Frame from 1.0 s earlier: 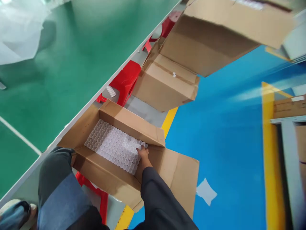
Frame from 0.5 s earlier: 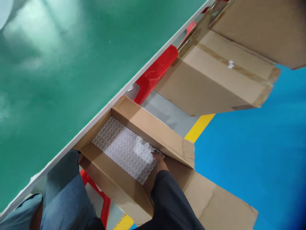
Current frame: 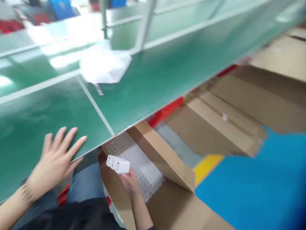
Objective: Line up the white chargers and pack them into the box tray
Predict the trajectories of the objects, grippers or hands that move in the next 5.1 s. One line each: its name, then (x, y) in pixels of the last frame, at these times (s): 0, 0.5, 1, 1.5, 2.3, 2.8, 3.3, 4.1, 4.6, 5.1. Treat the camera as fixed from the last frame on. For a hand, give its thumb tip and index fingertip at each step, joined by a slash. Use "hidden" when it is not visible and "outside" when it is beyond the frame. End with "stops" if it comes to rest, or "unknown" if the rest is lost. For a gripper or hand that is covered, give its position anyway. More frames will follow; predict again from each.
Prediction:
white charger: (111, 162) (74, 164) (18, 166) outside outside outside outside outside outside outside
white charger: (117, 165) (56, 166) outside outside outside outside outside outside outside outside
white charger: (124, 167) (20, 180) outside outside outside outside outside outside outside outside
left hand: (87, 157)/(88, 137) outside outside outside outside outside outside outside outside outside
right hand: (123, 173)/(120, 163) (36, 181)/(35, 163) outside outside outside outside outside outside outside outside

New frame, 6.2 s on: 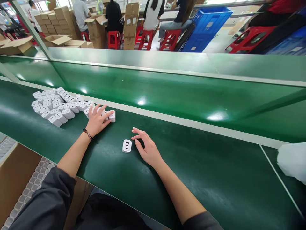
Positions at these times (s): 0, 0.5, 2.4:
white charger: (105, 114) (98, 117) (98, 117)
white charger: (127, 146) (124, 145) (69, 176)
white charger: (112, 116) (103, 113) (103, 113)
left hand: (110, 119)/(113, 113) (117, 134)/(119, 119) (74, 188)/(70, 180)
right hand: (137, 139)/(132, 129) (121, 151)/(123, 141) (111, 164)/(111, 157)

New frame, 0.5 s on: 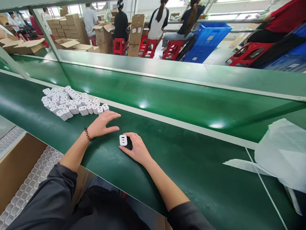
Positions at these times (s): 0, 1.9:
white charger: (123, 140) (69, 170)
left hand: (118, 129)/(121, 116) (73, 181)/(70, 173)
right hand: (121, 145)/(123, 136) (111, 156)/(112, 150)

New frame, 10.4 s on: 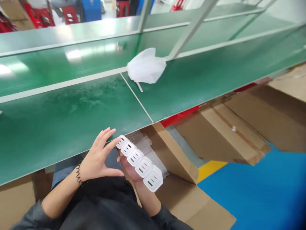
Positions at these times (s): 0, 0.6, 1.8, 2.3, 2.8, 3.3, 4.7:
white charger: (121, 142) hidden hidden (25, 148) (27, 148) (32, 150) (27, 155)
white charger: (128, 148) hidden hidden (36, 144) (37, 144) (39, 144) (35, 147)
white charger: (135, 157) hidden (43, 142) (45, 141) (46, 141) (47, 141) (44, 142)
white charger: (144, 167) (56, 146) (55, 138) (54, 140) stops
white charger: (153, 179) (65, 142) (64, 133) (63, 137) (62, 136) (59, 140) (59, 137)
left hand: (121, 170)/(118, 136) (63, 153)/(64, 131) (54, 149)/(45, 128) (38, 152)/(24, 132) (36, 152)/(29, 133) (42, 152)/(39, 137) (38, 153)/(35, 140)
right hand: (131, 149)/(122, 146) (58, 142)/(47, 148) (62, 147)/(64, 124) (64, 145)/(59, 127) (62, 146)/(56, 129) (54, 146)/(45, 135) (60, 148)/(55, 126)

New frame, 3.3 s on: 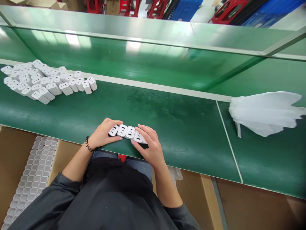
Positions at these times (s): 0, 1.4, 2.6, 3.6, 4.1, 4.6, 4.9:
white charger: (114, 131) (113, 135) (116, 136) (116, 138) stops
white charger: (122, 130) (120, 132) (122, 134) (122, 138) stops
white charger: (130, 132) (129, 133) (130, 134) (131, 139) stops
white charger: (138, 136) (139, 136) (145, 134) (139, 140) stops
white charger: (144, 139) (147, 138) (147, 143) (148, 143) (148, 145) stops
left hand: (121, 138)/(123, 124) (120, 138)/(123, 126) (129, 142)/(131, 125) (130, 144)/(132, 132) (130, 145)/(133, 133) (122, 149)/(123, 124) (121, 146)/(123, 127)
right hand: (134, 140)/(134, 128) (143, 147)/(148, 126) (146, 144)/(141, 127) (137, 147)/(138, 132) stops

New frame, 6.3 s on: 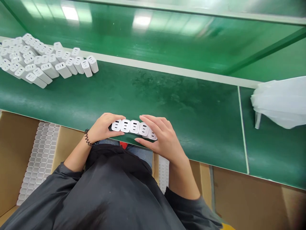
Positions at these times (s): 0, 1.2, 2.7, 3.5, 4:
white charger: (135, 127) (124, 86) (124, 103) (126, 107) (126, 106)
white charger: (144, 129) (134, 88) stops
white charger: (153, 134) (150, 133) (133, 104) (135, 108) (135, 108)
left hand: (124, 133)/(125, 119) (124, 132)/(125, 119) (122, 110)/(126, 102) (123, 114)/(127, 105) (123, 113)/(128, 105)
right hand: (136, 135)/(138, 117) (147, 140)/(147, 125) (131, 111)/(130, 100) (132, 113)/(132, 105) (131, 114)/(132, 104)

